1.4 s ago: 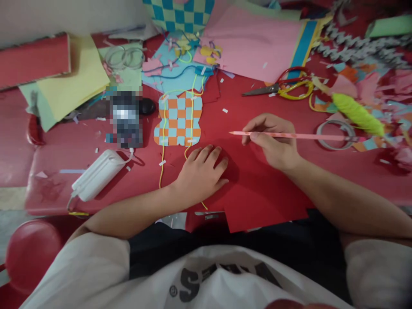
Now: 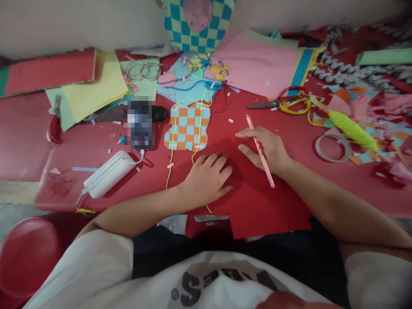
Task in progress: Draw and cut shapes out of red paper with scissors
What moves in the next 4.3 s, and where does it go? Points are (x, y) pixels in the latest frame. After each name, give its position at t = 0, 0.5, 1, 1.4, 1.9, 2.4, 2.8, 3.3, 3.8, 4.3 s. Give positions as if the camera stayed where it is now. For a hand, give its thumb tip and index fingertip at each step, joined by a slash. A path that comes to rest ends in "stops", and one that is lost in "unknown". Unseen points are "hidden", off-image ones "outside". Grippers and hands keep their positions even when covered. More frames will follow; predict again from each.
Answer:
pink pencil: (260, 151) (215, 92) (245, 50) (284, 8) (310, 24) (224, 146) (256, 119) (252, 126) (253, 129) (245, 137)
blue paper tag: (215, 85) (219, 70) (222, 55) (239, 43) (253, 59) (186, 161) (202, 150) (220, 157) (220, 154) hidden
yellow paper butterfly: hidden hidden hidden hidden (232, 65) (214, 100) (203, 122) (213, 125) (213, 126) (210, 129)
dark blue yarn piece: hidden hidden hidden hidden (242, 95) hidden hidden hidden hidden (211, 162)
green and blue checkered paper ornament: (198, 19) (198, 19) (179, 7) (178, 6) (143, 1) hidden (136, 15) (181, 17) (190, 26) (192, 25)
left hand: (229, 185)/(229, 167) (228, 184)/(228, 166) (227, 184)/(225, 168) (227, 182)/(226, 167) (222, 164)/(224, 144) (210, 150)/(215, 137) (220, 149)/(220, 151) (232, 164)/(234, 157) (227, 161)/(225, 160) unknown
right hand: (238, 149)/(237, 139) (212, 91)/(208, 84) (233, 53)/(231, 43) (248, 42)/(252, 19) (265, 48)/(266, 35) (208, 146)/(211, 144) (231, 103)/(246, 109) (213, 126)/(228, 128) (215, 125)/(233, 125) (209, 130)/(231, 130)

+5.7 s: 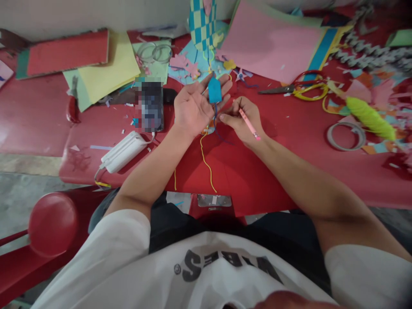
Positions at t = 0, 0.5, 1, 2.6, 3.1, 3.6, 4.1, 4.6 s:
pink pencil: (248, 123) (245, 130) (252, 133) hidden (260, 117) (262, 118) (245, 127) (285, 110)
blue paper tag: (214, 90) (215, 92) (215, 96) (214, 104) (220, 107) (227, 96) (224, 107) (224, 107)
dark blue yarn piece: (218, 133) (218, 119) (222, 121) (224, 135) (227, 125) (237, 123) (232, 127) (232, 125)
left hand: (200, 82)/(217, 71) (197, 84)/(222, 87) (188, 90)/(203, 96) (212, 129)/(210, 132) (225, 127)/(223, 132) (231, 147)/(230, 144) (227, 157)/(226, 148) (228, 160)/(225, 149)
right hand: (217, 117)/(236, 112) (208, 128)/(230, 121) (216, 125)/(236, 123) unknown

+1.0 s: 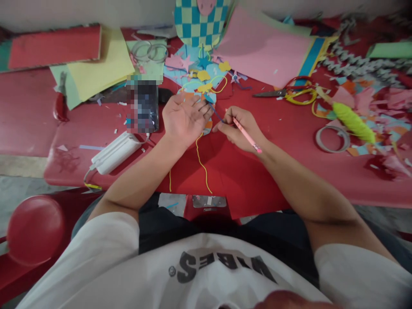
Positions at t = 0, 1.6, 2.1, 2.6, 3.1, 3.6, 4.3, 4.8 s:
pink pencil: (247, 135) hidden (254, 119) (256, 121) (240, 129) (277, 113) (337, 101) (305, 103)
blue paper tag: (210, 98) (210, 105) (216, 108) (222, 98) (220, 109) stops
dark blue yarn piece: (218, 123) (219, 136) (222, 127) (232, 124) (227, 129) stops
left hand: (184, 91)/(199, 98) (207, 130)/(206, 133) (221, 129)/(219, 133) (227, 148)/(225, 145) (223, 158)/(222, 149) (224, 161)/(220, 150) (239, 178)/(242, 164) (236, 180)/(244, 164)

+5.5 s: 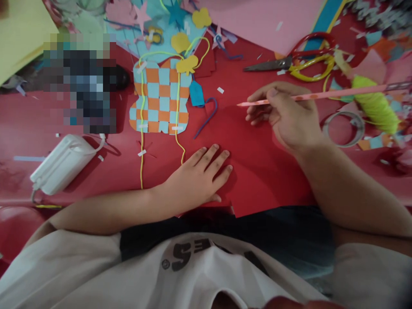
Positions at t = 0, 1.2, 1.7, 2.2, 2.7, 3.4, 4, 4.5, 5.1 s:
pink pencil: (315, 96) (308, 94) (311, 95) (311, 98) (308, 100) (319, 90) (301, 101) (310, 93) (312, 93)
right hand: (264, 87)/(252, 102) (246, 96)/(251, 113) (242, 102)/(254, 114) (241, 100)/(257, 114) (237, 102)/(253, 117) (238, 101)/(247, 112) (231, 111)/(246, 122) (236, 103)/(253, 117) (237, 102)/(253, 116)

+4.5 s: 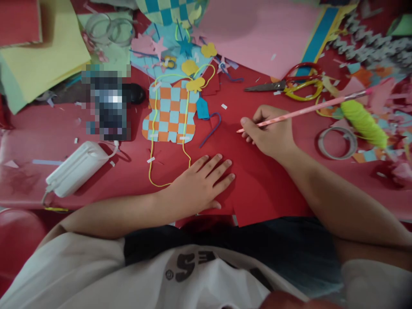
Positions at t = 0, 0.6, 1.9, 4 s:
pink pencil: (303, 111) (305, 111) (291, 110) (366, 117)
left hand: (219, 204)/(233, 175) (219, 205)/(233, 176) (221, 196)/(230, 171) (219, 205)/(233, 172)
right hand: (238, 117)/(254, 130) (240, 117)/(254, 129) (242, 113)/(238, 124) (337, 86)/(339, 75)

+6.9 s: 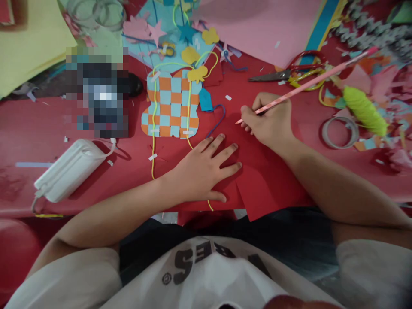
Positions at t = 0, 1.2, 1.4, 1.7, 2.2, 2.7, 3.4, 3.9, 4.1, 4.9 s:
pink pencil: (306, 86) (312, 86) (310, 85) (311, 87) (312, 91) (318, 93) stops
right hand: (235, 105)/(254, 117) (237, 105)/(259, 117) (236, 104)/(257, 117) (236, 104)/(256, 118) (237, 105)/(260, 118) (239, 109)/(263, 119) (239, 108)/(260, 121) (242, 110)/(264, 123) (240, 112)/(265, 123) (242, 109)/(261, 124)

